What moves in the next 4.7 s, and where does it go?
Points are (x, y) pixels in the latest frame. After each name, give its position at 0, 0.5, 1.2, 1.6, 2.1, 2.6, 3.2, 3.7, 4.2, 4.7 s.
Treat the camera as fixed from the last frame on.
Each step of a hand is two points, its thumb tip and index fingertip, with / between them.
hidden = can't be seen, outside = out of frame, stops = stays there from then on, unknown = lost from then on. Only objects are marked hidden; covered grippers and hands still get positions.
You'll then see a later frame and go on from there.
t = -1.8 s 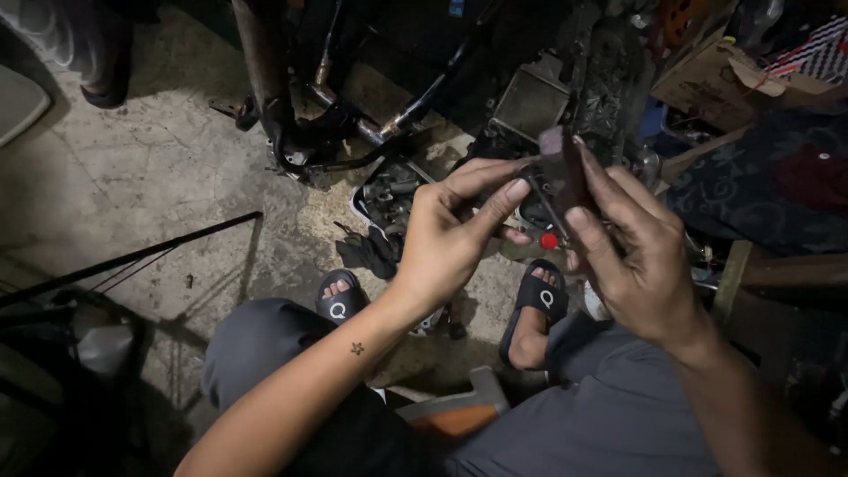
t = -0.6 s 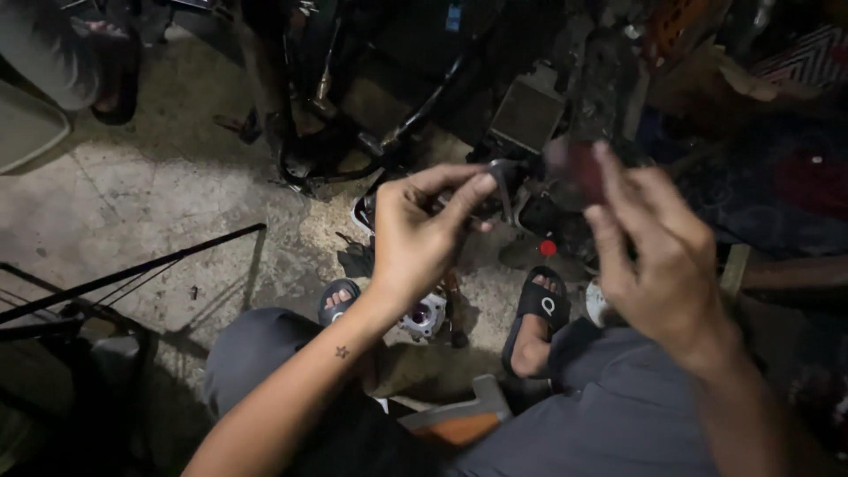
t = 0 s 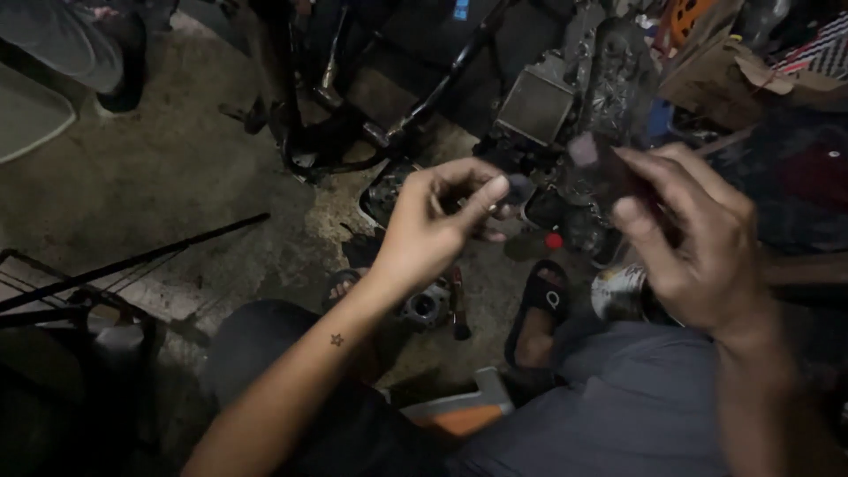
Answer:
wire brush with red handle: (620, 183) (580, 193) (583, 220) (591, 201) (584, 206) (581, 209) (589, 200) (595, 199) (594, 202) (599, 198)
small metal engine valve: (514, 191) (509, 198) (515, 204) (521, 208) (517, 206) (516, 198) (522, 202) (524, 206) stops
left hand: (507, 186)/(515, 195) (505, 189)/(499, 208) (514, 198)/(503, 222) (520, 200)/(508, 226) (513, 196)/(507, 215) (509, 191)/(507, 203) (515, 191)/(511, 210) (517, 195)/(516, 215) stops
right hand: (622, 203)/(618, 155) (568, 212)/(588, 173) (565, 246)/(586, 201) (570, 217)/(592, 178) (563, 224)/(589, 185) (561, 226)/(586, 189) (574, 209)/(587, 178) (578, 210)/(598, 174) (577, 214)/(601, 179) (582, 214)/(607, 175)

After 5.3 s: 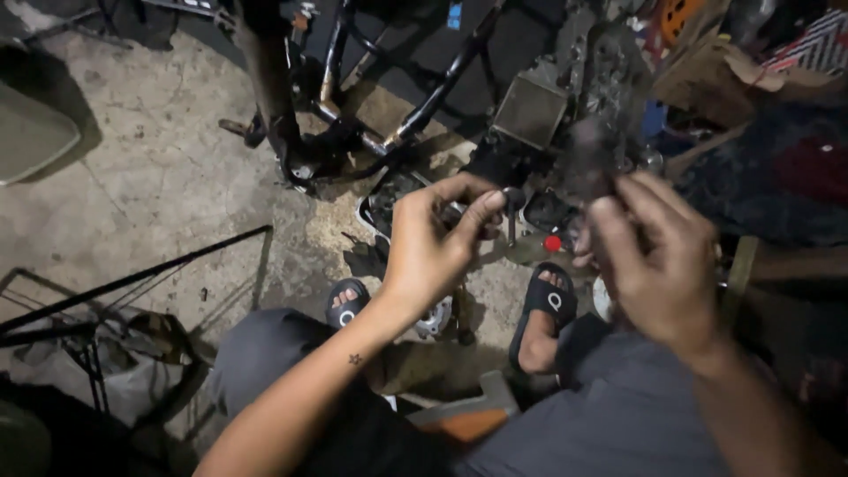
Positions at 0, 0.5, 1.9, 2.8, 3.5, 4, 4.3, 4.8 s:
wire brush with red handle: (594, 192) (595, 231) (589, 194) (606, 199) (595, 205) (585, 208) (599, 188) (580, 196)
small metal engine valve: (511, 209) (532, 223) (526, 197) (532, 200) (530, 194) (533, 202) (528, 196) (537, 202)
left hand: (503, 198)/(504, 204) (518, 204)/(514, 199) (514, 196)/(518, 189) (521, 204)/(525, 196) (522, 199)/(523, 189) (524, 205)/(529, 199) (515, 195)/(522, 188) (523, 205)/(531, 196)
right hand: (600, 199)/(587, 212) (540, 241)/(551, 240) (575, 207)/(596, 145) (589, 223)/(610, 154) (584, 222)/(596, 160) (571, 235)/(588, 164) (603, 219)/(604, 161) (588, 226)/(586, 172)

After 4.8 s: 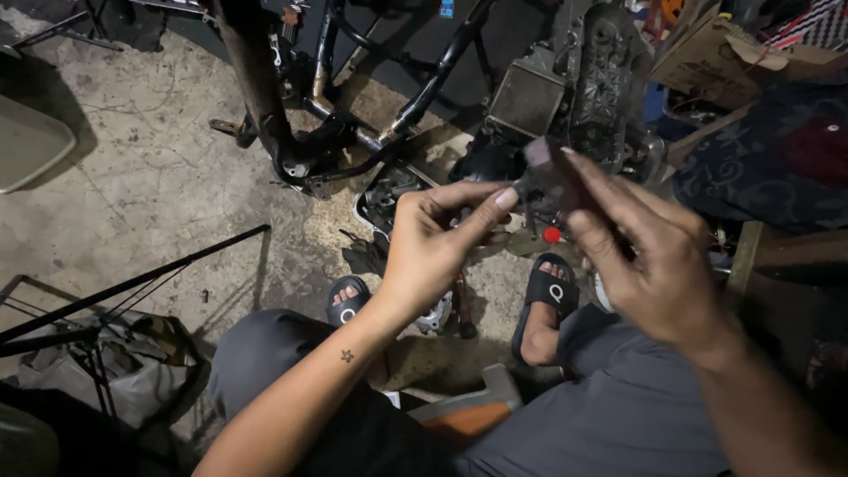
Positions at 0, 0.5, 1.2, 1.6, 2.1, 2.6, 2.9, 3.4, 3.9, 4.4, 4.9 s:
wire brush with red handle: (570, 189) (588, 200) (595, 191) (568, 194) (595, 183) (576, 198) (586, 224) (590, 229) (592, 235) (592, 234) (580, 226)
small metal engine valve: (525, 197) (516, 192) (521, 197) (518, 186) (510, 190) (512, 202) (497, 178) (506, 181) stops
left hand: (511, 201)/(519, 192) (500, 192)/(506, 186) (507, 201)/(515, 191) (504, 186)/(511, 181) (493, 188)/(506, 184) (497, 201)/(511, 197) (480, 180)/(496, 183) (491, 185)/(502, 188) stops
right hand: (578, 221)/(575, 164) (587, 217)/(583, 164) (596, 218)/(600, 163) (575, 220)/(575, 161) (601, 237)/(604, 167) (582, 234)/(589, 170) (571, 247)/(585, 190) (561, 244)/(584, 198) (571, 246)/(592, 203) (565, 247)/(588, 200) (554, 240)/(583, 196)

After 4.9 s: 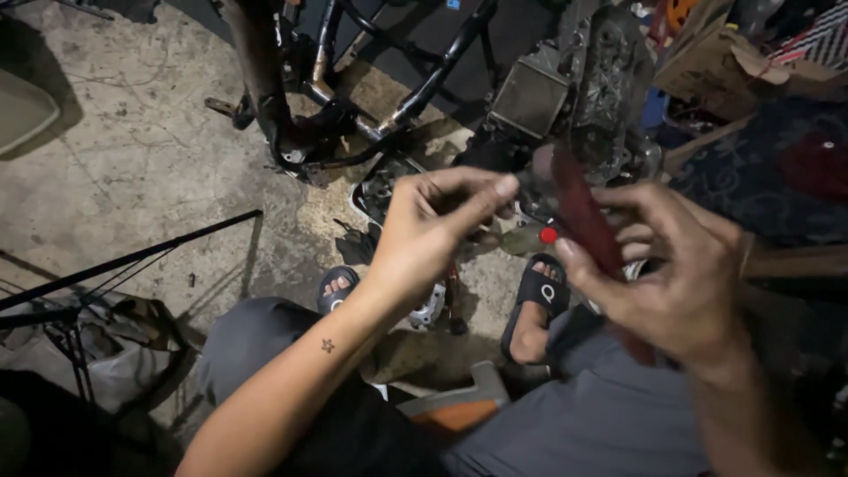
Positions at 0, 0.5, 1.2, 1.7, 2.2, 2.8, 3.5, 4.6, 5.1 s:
wire brush with red handle: (592, 232) (619, 207) (625, 210) (610, 209) (613, 205) (637, 226) (631, 242) (590, 194) (581, 197)
small metal engine valve: (522, 186) (528, 198) (530, 189) (531, 192) (533, 198) (557, 234) (567, 235) (536, 195) (535, 198)
left hand: (511, 183)/(520, 194) (514, 190)/(520, 195) (518, 193)/(522, 185) (519, 194)/(522, 186) (520, 197)/(522, 192) (533, 213)/(530, 202) (547, 225)/(548, 208) (525, 202)/(527, 197) (524, 202)/(523, 195)
right hand: (564, 244)/(597, 202) (600, 227)/(629, 176) (606, 215)/(638, 185) (589, 227)/(624, 186) (592, 216)/(628, 180) (591, 236)/(588, 202) (581, 247)/(574, 221) (585, 224)/(609, 158) (580, 234)/(597, 160)

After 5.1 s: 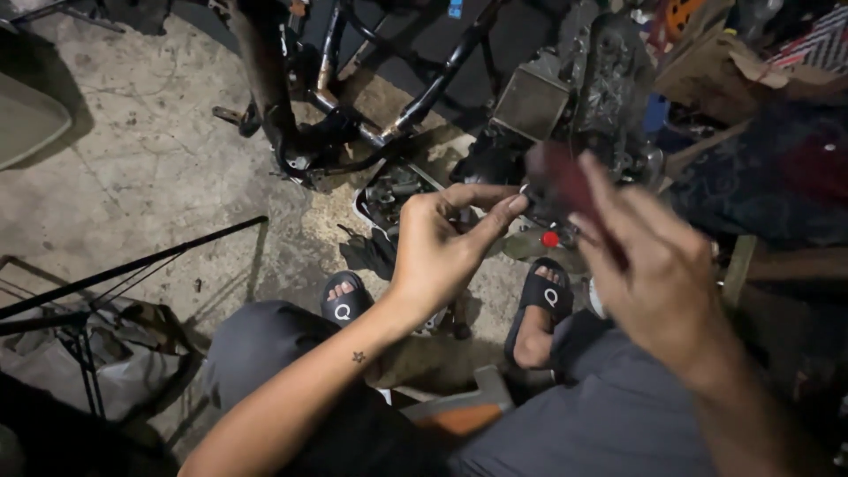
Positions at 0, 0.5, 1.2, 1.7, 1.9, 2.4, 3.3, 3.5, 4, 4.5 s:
wire brush with red handle: (576, 196) (577, 203) (589, 205) (607, 197) (612, 190) (596, 196) (590, 204) (608, 208) (646, 205) (632, 209)
small metal engine valve: (531, 197) (534, 198) (540, 207) (539, 205) (540, 204) (537, 200) (531, 193) (519, 179) (553, 200) (558, 210)
left hand: (521, 201)/(520, 194) (525, 205)/(522, 201) (528, 211)/(526, 206) (526, 211)/(525, 204) (527, 209)/(525, 202) (526, 206)/(527, 202) (519, 192)/(522, 191) (505, 185)/(512, 180) (524, 206)/(534, 200) (530, 212)/(539, 186)
right hand: (576, 232)/(591, 159) (573, 230)/(580, 164) (588, 231)/(597, 167) (600, 228)/(613, 161) (604, 208)/(620, 150) (595, 223)/(612, 157) (575, 226)/(600, 163) (591, 224)/(622, 167) (594, 222)/(593, 192) (580, 214)/(580, 220)

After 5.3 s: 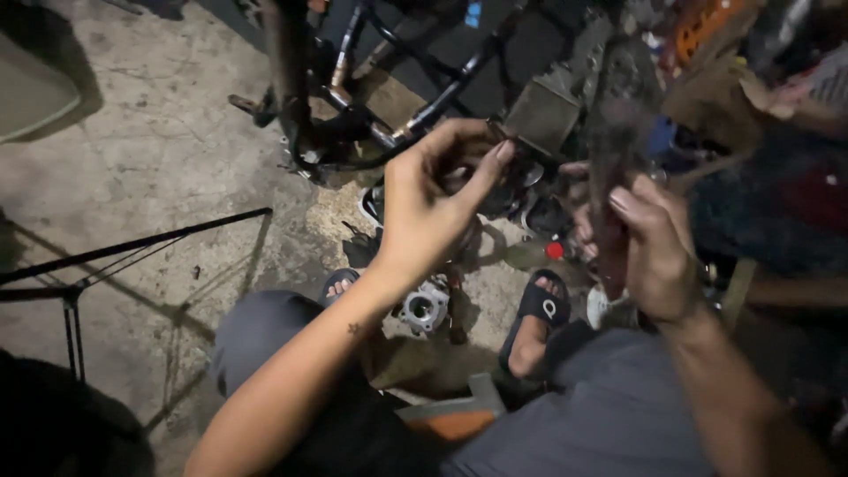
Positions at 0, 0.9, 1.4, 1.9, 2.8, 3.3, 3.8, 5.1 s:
wire brush with red handle: (611, 205) (574, 209) (576, 226) (595, 194) (601, 191) (578, 177) (562, 186) (702, 138)
small metal engine valve: (521, 143) (509, 173) (528, 185) (491, 137) (490, 151) (503, 151) (503, 149) (581, 172)
left hand: (509, 153)/(502, 145) (515, 186)/(509, 154) (531, 198)/(529, 167) (499, 162)/(491, 137) (494, 156)/(497, 158) (499, 166)/(500, 166) (499, 162)/(496, 158) (538, 195)/(554, 177)
right hand: (619, 193)/(567, 169) (552, 200)/(578, 160) (555, 217)/(575, 170) (585, 211)/(601, 169) (576, 211)/(598, 195) (565, 188)/(578, 144) (576, 198)/(560, 157) (623, 151)/(630, 170)

